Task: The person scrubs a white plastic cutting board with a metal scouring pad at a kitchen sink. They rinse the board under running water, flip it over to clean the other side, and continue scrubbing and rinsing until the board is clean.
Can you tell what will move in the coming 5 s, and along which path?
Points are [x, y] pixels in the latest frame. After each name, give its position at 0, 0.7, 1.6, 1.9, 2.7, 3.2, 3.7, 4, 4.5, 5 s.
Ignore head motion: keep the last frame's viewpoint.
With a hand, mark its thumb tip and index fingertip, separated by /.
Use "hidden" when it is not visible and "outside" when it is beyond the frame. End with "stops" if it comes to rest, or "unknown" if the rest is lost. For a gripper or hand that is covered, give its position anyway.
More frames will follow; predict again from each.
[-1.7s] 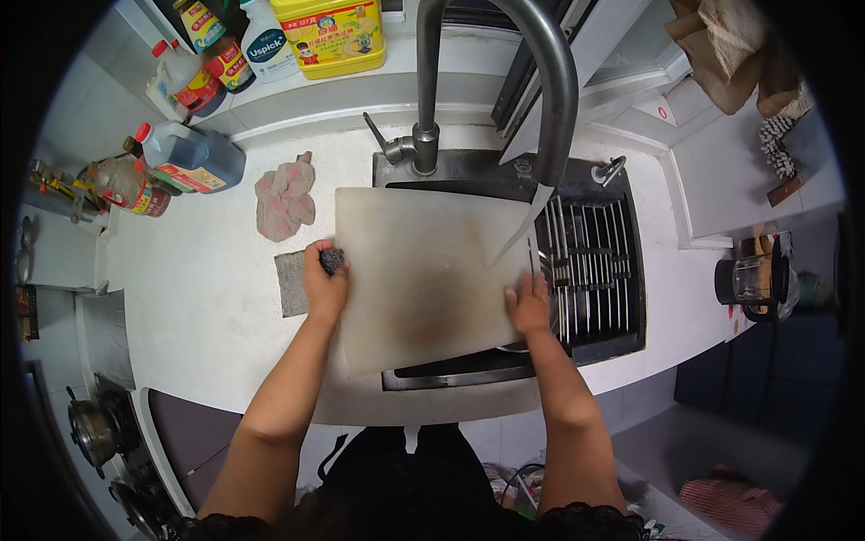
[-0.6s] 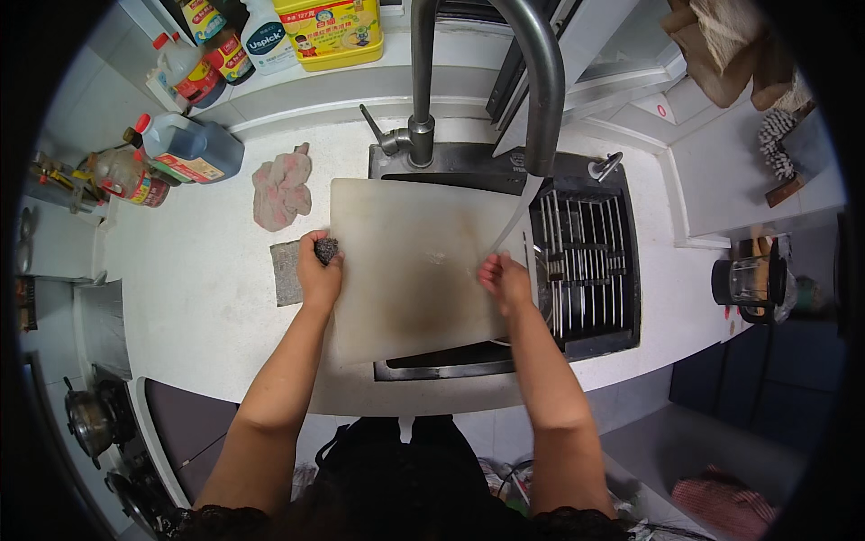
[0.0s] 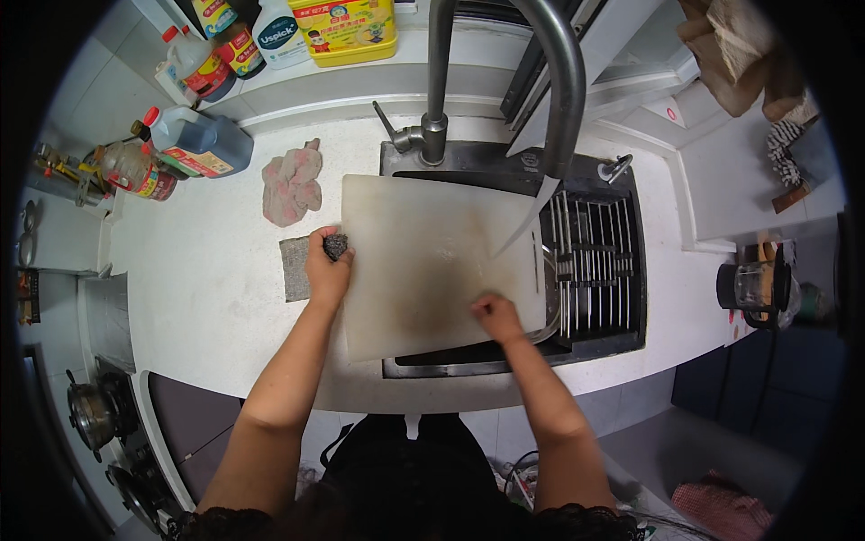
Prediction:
steel wool scouring ball: [335, 245] [335, 246] [332, 248] [329, 251] [334, 246] [334, 247] [335, 246] [335, 246] [334, 245] [380, 255]
left hand: [348, 250]/[333, 233] [347, 250]/[333, 231] [343, 254]/[330, 235] [340, 258]/[326, 239] [343, 255]/[331, 235] [344, 256]/[332, 235] [345, 255]/[332, 235] [346, 256]/[332, 236] [342, 253]/[328, 232] [392, 261]/[377, 242]
right hand: [470, 304]/[473, 309] [465, 271]/[469, 265] [453, 264]/[466, 238] [449, 272]/[457, 246] [476, 221]/[475, 223] [483, 245]/[488, 252] [480, 224]/[485, 230] [482, 227]/[486, 233] [475, 241]/[472, 240] [454, 291]/[484, 269]

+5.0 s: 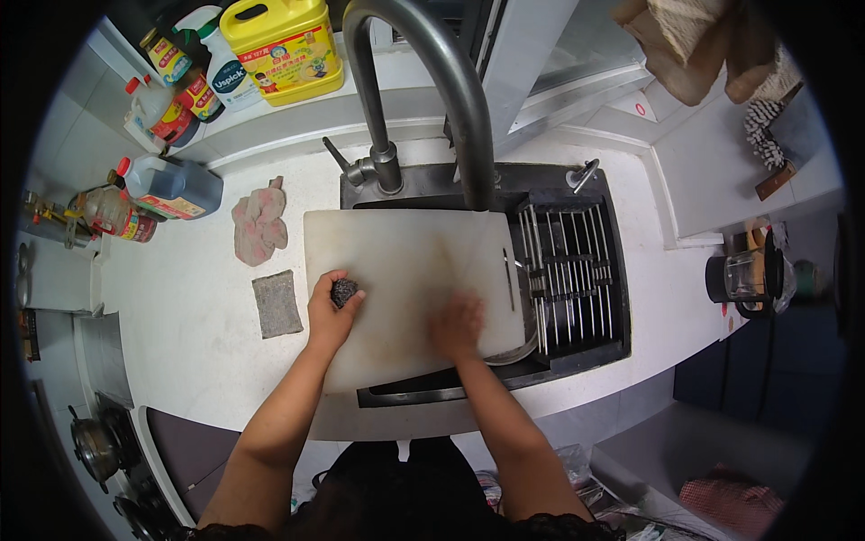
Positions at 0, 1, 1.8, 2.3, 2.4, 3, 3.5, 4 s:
white plastic cutting board: [412, 292] [413, 291] [413, 288] [409, 296] [404, 294] [377, 273] [461, 250] [535, 254]
steel wool scouring ball: [343, 291] [531, 309] [577, 309] [577, 309] [577, 309] [577, 309] hidden hidden
left hand: [360, 293]/[344, 275] [392, 296]/[389, 284] [316, 277]/[302, 264] [335, 282]/[338, 284] [329, 285]/[333, 284] [263, 311]/[269, 295] [324, 273]/[330, 253] [411, 263]/[419, 260]
right hand: [430, 315]/[459, 291] [530, 305]/[538, 294] [360, 291]/[368, 275] [477, 321]/[507, 301] [480, 305]/[507, 294] [506, 250]/[485, 252] [618, 243]/[592, 237] [674, 247]/[659, 252]

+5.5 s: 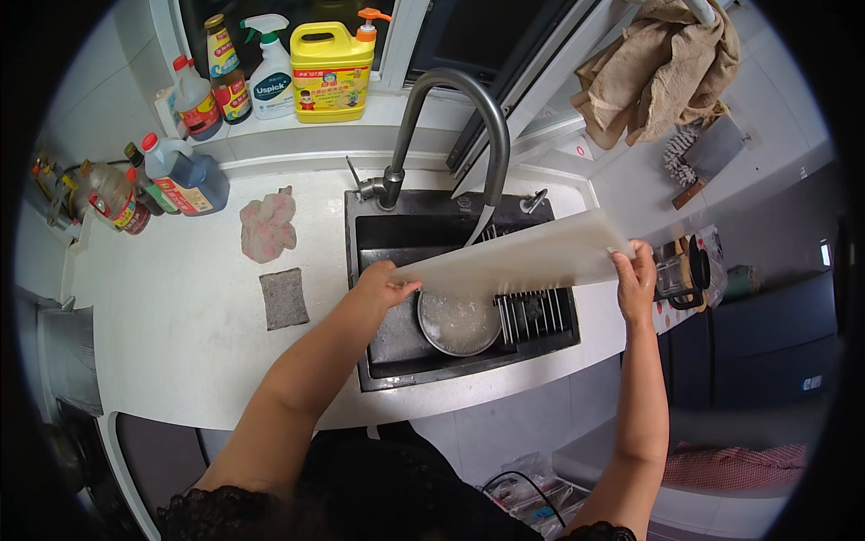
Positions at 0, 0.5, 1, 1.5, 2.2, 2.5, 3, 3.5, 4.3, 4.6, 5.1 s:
white plastic cutting board: [514, 257] [500, 280] [503, 301] [491, 298] [487, 288] [487, 291] [461, 301] [361, 293] [296, 304] stops
stainless steel bowl: [459, 316] [459, 316] [459, 316] [459, 316] [459, 316] [459, 316] [459, 316] [459, 316] [455, 312] [451, 302] [452, 293]
left hand: [393, 261]/[398, 267] [392, 283]/[401, 285] [398, 299]/[402, 296] [400, 310]/[410, 313] [377, 157]/[359, 157] [461, 275]/[460, 254] [388, 365]/[415, 330] [276, 395]/[275, 354] [200, 354]/[197, 316] [204, 353]/[199, 316] [205, 351]/[206, 311]
right hand: [614, 253]/[621, 251] [583, 272]/[607, 264] [583, 303]/[592, 300] [559, 271]/[566, 272] [547, 254]/[556, 260] [511, 271]/[522, 273] [417, 320]/[419, 316] [258, 328]/[258, 322] [467, 321]/[468, 321] [466, 333]/[466, 333] [462, 326]/[459, 327]

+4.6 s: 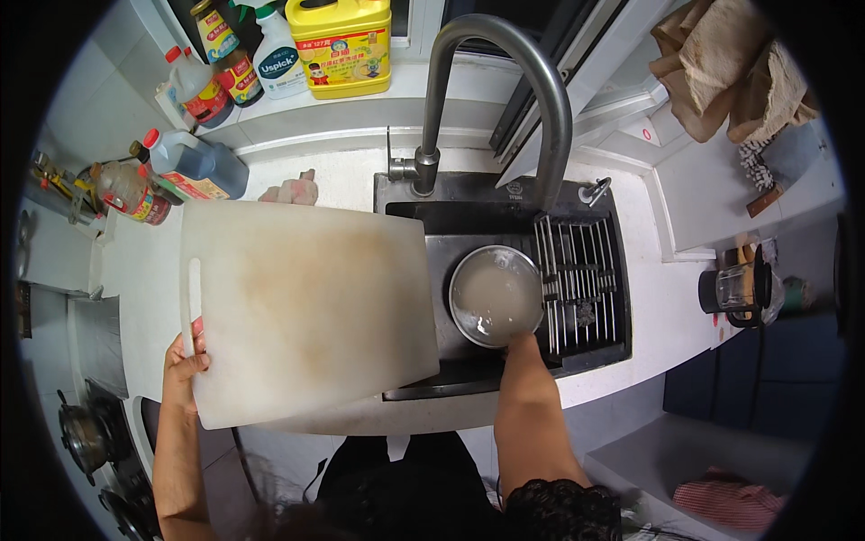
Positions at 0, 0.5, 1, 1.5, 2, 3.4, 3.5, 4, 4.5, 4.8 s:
white plastic cutting board: [314, 306] [313, 307] [314, 302] [316, 302] [319, 302] [359, 290] [367, 280] [375, 270] [367, 289] [377, 303]
stainless steel bowl: [496, 295] [496, 287] [489, 313] [514, 272] [482, 291] [504, 269] stops
left hand: [208, 362]/[206, 320] [209, 360]/[212, 316] [214, 350]/[218, 309] [216, 349]/[220, 305] [220, 353]/[221, 311] [285, 299]/[308, 275] [294, 286]/[316, 262] [311, 264]/[332, 243] [282, 306]/[304, 279] [254, 338]/[271, 314]
right hand: [509, 330]/[509, 329] [505, 324]/[502, 325] [516, 323]/[512, 325] [531, 285]/[556, 267] [493, 328]/[491, 332] [504, 299]/[513, 299] [507, 290]/[518, 285] [299, 320]/[295, 288] [453, 329]/[458, 311] [505, 356]/[498, 336]

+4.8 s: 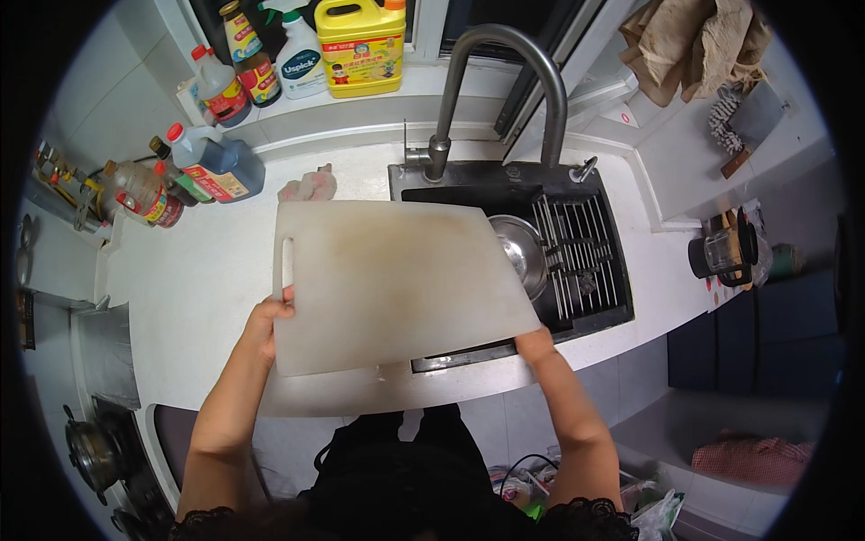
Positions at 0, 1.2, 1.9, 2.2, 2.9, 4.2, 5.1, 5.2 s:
gray rectangular scrubbing cloth: hidden [518, 261] [419, 125] [445, 26] [418, 22] [400, 250] [437, 237] [432, 265]
left hand: [289, 313]/[304, 290] [390, 290]/[379, 277] [353, 72]/[364, 34] [400, 11]/outside [376, 10]/outside [378, 308]/[350, 274] stops
right hand: [519, 327]/[510, 310] [568, 251]/[526, 247] [426, 129]/[419, 113] [423, 27]/[431, 16] [405, 32]/[413, 17] [411, 253]/[409, 246] [433, 262]/[427, 243] [432, 280]/[424, 260]

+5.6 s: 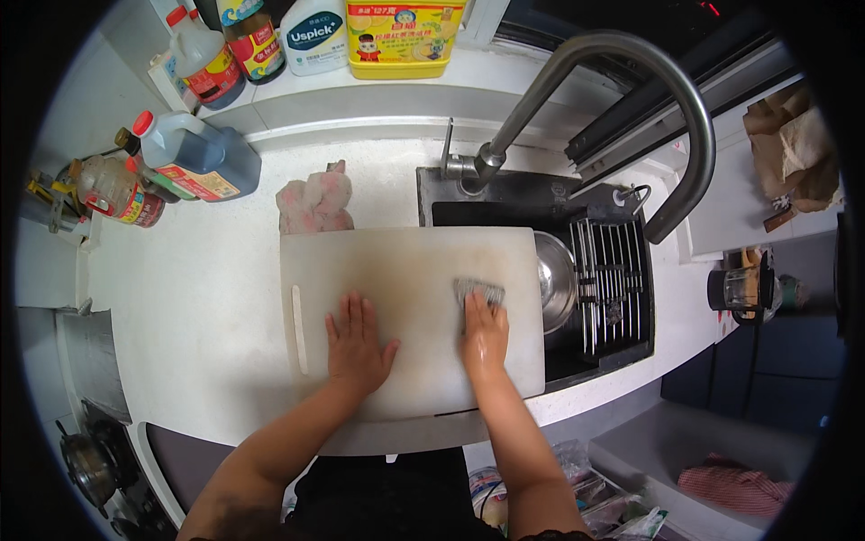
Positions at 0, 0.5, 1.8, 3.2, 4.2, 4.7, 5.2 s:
gray rectangular scrubbing cloth: [478, 296] [509, 250] [470, 248] [418, 314] [434, 287] [423, 263] [405, 266]
right hand: [476, 306]/[473, 286] [496, 280]/[491, 259] [456, 275]/[452, 255] [415, 330]/[408, 308] [431, 303]/[428, 282] [418, 287]/[411, 266] [408, 273]/[410, 266]

